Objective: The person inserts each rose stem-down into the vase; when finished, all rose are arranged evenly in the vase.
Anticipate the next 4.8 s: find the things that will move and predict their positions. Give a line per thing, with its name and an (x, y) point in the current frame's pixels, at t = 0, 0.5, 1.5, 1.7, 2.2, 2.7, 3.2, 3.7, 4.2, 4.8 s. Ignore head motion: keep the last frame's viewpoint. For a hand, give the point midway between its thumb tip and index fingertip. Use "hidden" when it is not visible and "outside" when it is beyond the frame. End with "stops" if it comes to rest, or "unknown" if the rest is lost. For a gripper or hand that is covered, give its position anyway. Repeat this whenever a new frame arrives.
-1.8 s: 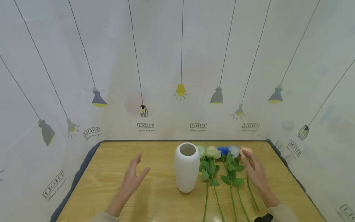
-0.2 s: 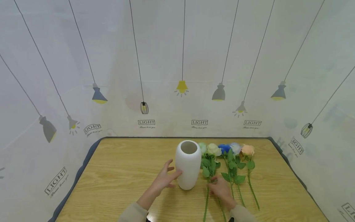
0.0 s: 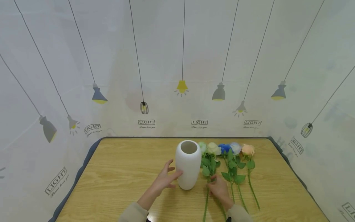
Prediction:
pale green rose: (206, 167) (207, 166) (209, 161) (211, 157) (217, 143) (232, 131) (245, 121) (226, 114) (186, 120) (182, 132)
right hand: (207, 178) (209, 178) (211, 172) (212, 167) (217, 158) (223, 146) (231, 129) (211, 129) (192, 144) (190, 149)

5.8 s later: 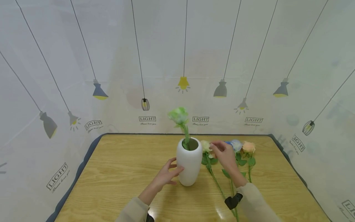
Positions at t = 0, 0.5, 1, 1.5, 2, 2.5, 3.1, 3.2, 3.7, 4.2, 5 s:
cream rose: (210, 168) (210, 168) (210, 168) (210, 167) (214, 166) (213, 157) (214, 141) (215, 137) (230, 122) (235, 111) (202, 110)
right hand: (209, 143) (211, 164) (211, 171) (212, 173) (214, 171) (213, 164) (213, 153) (214, 150) (223, 133) (226, 119) (201, 126)

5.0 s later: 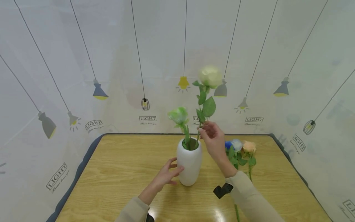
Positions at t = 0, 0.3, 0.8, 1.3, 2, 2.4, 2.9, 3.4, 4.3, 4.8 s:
cream rose: (202, 109) (191, 120) (188, 129) (191, 136) stops
dark blue rose: (228, 151) (228, 151) (228, 151) (228, 151) (228, 151) (228, 151) (228, 151) (229, 168) (225, 159) (221, 145)
right hand: (201, 126) (193, 136) (194, 143) (200, 138) (220, 149) (228, 161) (230, 169) (228, 171) (224, 161) (220, 148)

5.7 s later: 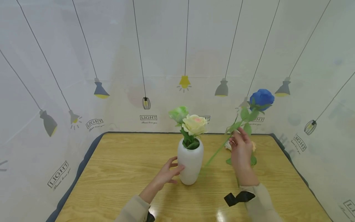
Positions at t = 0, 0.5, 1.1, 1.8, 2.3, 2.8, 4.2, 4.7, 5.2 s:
dark blue rose: (239, 127) (247, 111) (221, 112) (210, 113) (207, 113) (201, 120) (203, 119) (200, 120) (197, 124)
right hand: (233, 128) (242, 111) (217, 117) (205, 125) (203, 123) (199, 132) (202, 114) (198, 118) (196, 128)

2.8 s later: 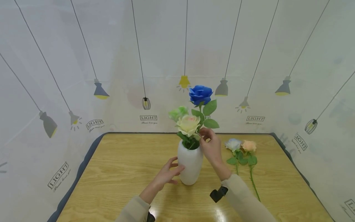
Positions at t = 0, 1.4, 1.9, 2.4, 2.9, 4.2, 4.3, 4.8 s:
right hand: (199, 132) (201, 114) (198, 118) (196, 128) (198, 130) (240, 155) (241, 159) (238, 169)

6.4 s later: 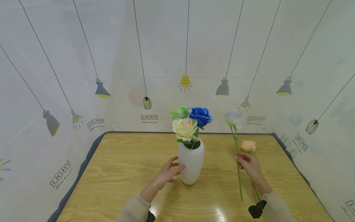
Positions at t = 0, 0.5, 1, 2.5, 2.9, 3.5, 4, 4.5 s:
pale blue rose: (236, 146) (235, 132) (244, 119) (202, 115) (201, 127) (205, 127) (201, 128) (200, 130)
right hand: (234, 153) (230, 143) (232, 126) (200, 132) (197, 140) (205, 130) (199, 134) (198, 135)

